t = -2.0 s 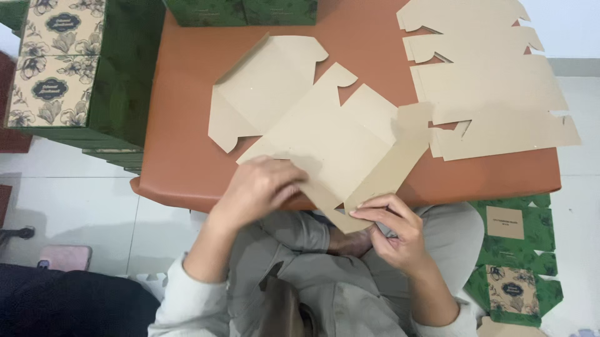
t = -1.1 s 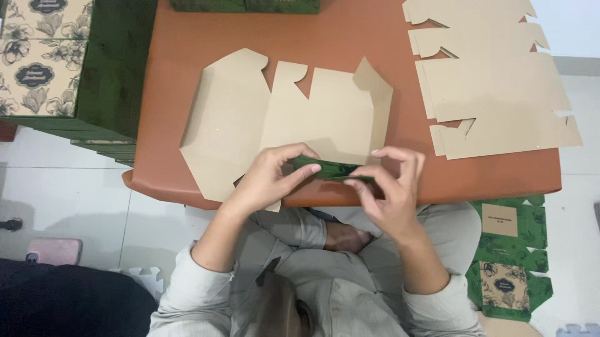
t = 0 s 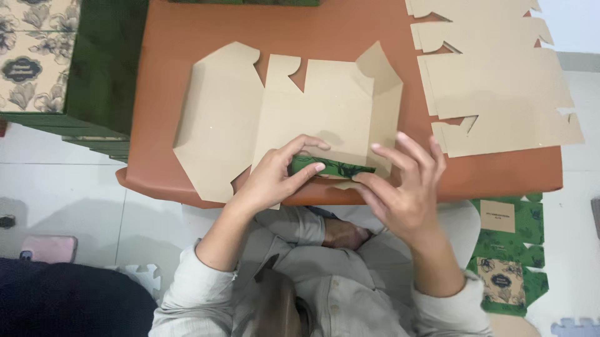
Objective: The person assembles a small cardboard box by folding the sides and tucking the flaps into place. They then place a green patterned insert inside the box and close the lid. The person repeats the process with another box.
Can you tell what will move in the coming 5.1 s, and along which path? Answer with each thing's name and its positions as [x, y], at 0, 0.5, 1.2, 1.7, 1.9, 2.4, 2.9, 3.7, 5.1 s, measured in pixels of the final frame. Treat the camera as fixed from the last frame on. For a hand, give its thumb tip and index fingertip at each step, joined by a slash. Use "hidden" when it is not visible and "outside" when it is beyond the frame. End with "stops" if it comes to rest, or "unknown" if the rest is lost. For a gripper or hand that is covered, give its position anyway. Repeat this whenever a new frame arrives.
left hand: [320, 169]/[327, 150] [324, 170]/[330, 161] [331, 163]/[333, 165] [325, 168]/[326, 171] [325, 166]/[328, 168] [327, 164]/[333, 167] [333, 166]/[339, 171] [342, 170]/[353, 171] [344, 164]/[343, 173]
right hand: [351, 179]/[360, 181] [351, 170]/[363, 170] [346, 174]/[356, 175] [347, 173]/[354, 177] [347, 175]/[355, 178] [348, 177]/[350, 174] [373, 176]/[374, 174] [366, 177]/[366, 175] [357, 179]/[360, 181]

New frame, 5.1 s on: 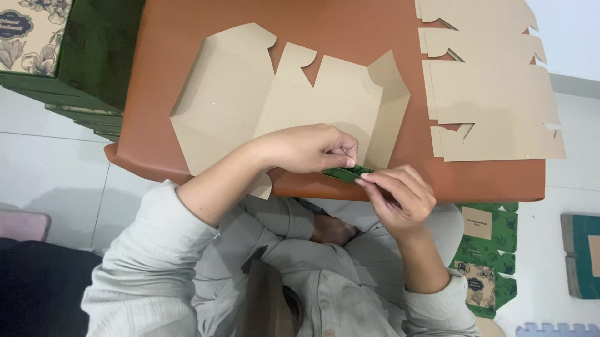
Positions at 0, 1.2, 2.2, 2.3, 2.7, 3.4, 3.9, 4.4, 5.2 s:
green and kraft folding cardboard box: [289, 112] [283, 113] [281, 83] [284, 84] [280, 92] [305, 101] [296, 86] stops
left hand: [347, 160]/[346, 169] [351, 161]/[349, 170] [241, 154]/[254, 160] [232, 150]/[243, 154] [320, 183]/[325, 185] [273, 192]/[274, 195] [248, 155]/[240, 158] [245, 155]/[234, 160] [254, 157]/[252, 152]
right hand: [360, 175]/[363, 177] [361, 174]/[373, 165] [372, 141]/[363, 124] [363, 142]/[369, 138] [340, 202]/[343, 173] [313, 157]/[308, 160] [283, 143]/[284, 139] [283, 146]/[281, 139] [279, 146]/[274, 146]

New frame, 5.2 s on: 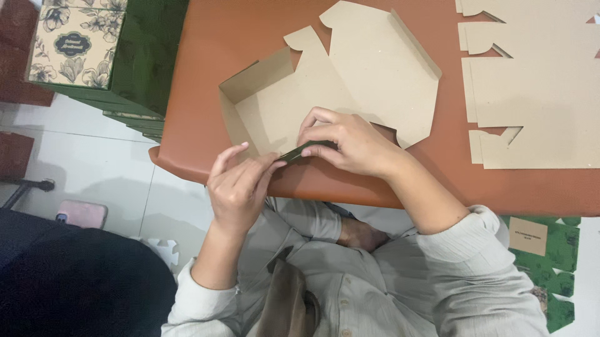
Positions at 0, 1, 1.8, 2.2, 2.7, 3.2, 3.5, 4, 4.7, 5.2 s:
left hand: [278, 161]/[276, 157] [273, 154]/[270, 148] [276, 161]/[278, 157] [275, 152]/[278, 151] [273, 154]/[270, 144] [268, 160]/[260, 157] [269, 153]/[262, 149] [275, 152]/[265, 150] [279, 150]/[266, 152] [292, 154]/[271, 147]

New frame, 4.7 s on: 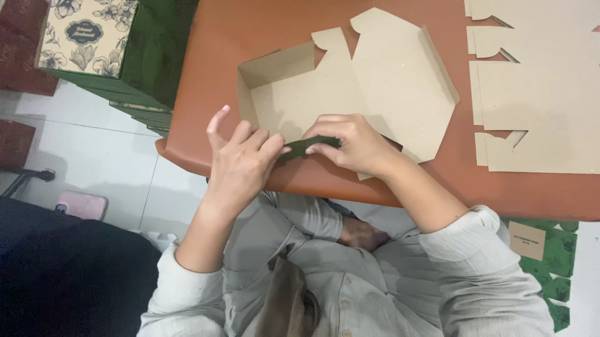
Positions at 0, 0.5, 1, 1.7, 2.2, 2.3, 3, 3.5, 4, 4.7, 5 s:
green and kraft folding cardboard box: [341, 94] [344, 94] [348, 100] [359, 109] [369, 99] [366, 97] [350, 75] [359, 40] [368, 69] [363, 73] [367, 67]
left hand: [288, 145]/[274, 147] [299, 150]/[279, 143] [300, 162]/[293, 157] [312, 199]/[304, 188] [335, 174]/[332, 173] [336, 178]/[334, 176] [315, 52]/[284, 10] [311, 32]/[296, 11] [312, 62]/[322, 46] [316, 48]/[294, 29] [321, 58]/outside
right hand: [308, 146]/[303, 146] [310, 149]/[303, 146] [423, 125]/[454, 76] [444, 123]/[449, 116] [443, 129]/[435, 130] [444, 121]/[448, 111] [468, 42]/[411, 57] [428, 48]/[458, 36] [418, 79]/[419, 56] [400, 74]/[414, 38] [399, 72]/[417, 35]

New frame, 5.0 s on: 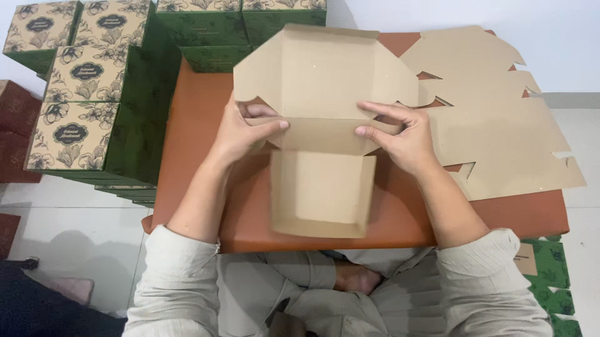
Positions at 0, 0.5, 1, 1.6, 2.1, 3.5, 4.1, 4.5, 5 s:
green and kraft folding cardboard box: [324, 131] [324, 128] [335, 126] [335, 120] [359, 133] [366, 137] [363, 138] [333, 151] [318, 158]
left hand: [284, 128]/[258, 83] [289, 126]/[252, 70] [359, 229]/[331, 180] [338, 203]/[337, 194] [328, 200]/[328, 198] [332, 198]/[330, 195] [338, 206]/[339, 194] [294, 234]/[297, 208] [313, 247]/[316, 231]
right hand: [351, 133]/[358, 104] [359, 127]/[361, 113] [363, 126]/[365, 119] [383, 171]/[363, 154] [368, 175]/[369, 176] [362, 185]/[365, 189] [357, 191]/[355, 198] [388, 188]/[368, 184] [364, 254]/[371, 227]

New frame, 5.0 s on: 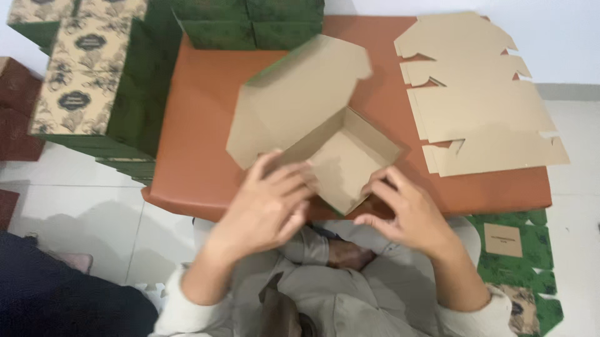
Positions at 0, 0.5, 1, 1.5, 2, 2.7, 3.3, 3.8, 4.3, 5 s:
green and kraft folding cardboard box: [314, 126] [319, 121] [322, 120] [307, 125] [301, 125] [302, 125] [296, 128] [289, 134] stops
left hand: [308, 206]/[311, 194] [276, 182]/[279, 190] [295, 183]/[296, 178] [306, 176]/[304, 179] [310, 179]/[305, 175] [316, 182]/[310, 178] [321, 184]/[309, 176] [321, 187]/[310, 185] [310, 181]/[318, 181] [307, 176]/[309, 181]
right hand: [356, 220]/[364, 195] [344, 204]/[340, 197] [360, 188]/[355, 189] [345, 189]/[354, 192] [341, 192]/[349, 193] [341, 193]/[349, 193] [350, 188]/[359, 186] [353, 192]/[358, 194] stops

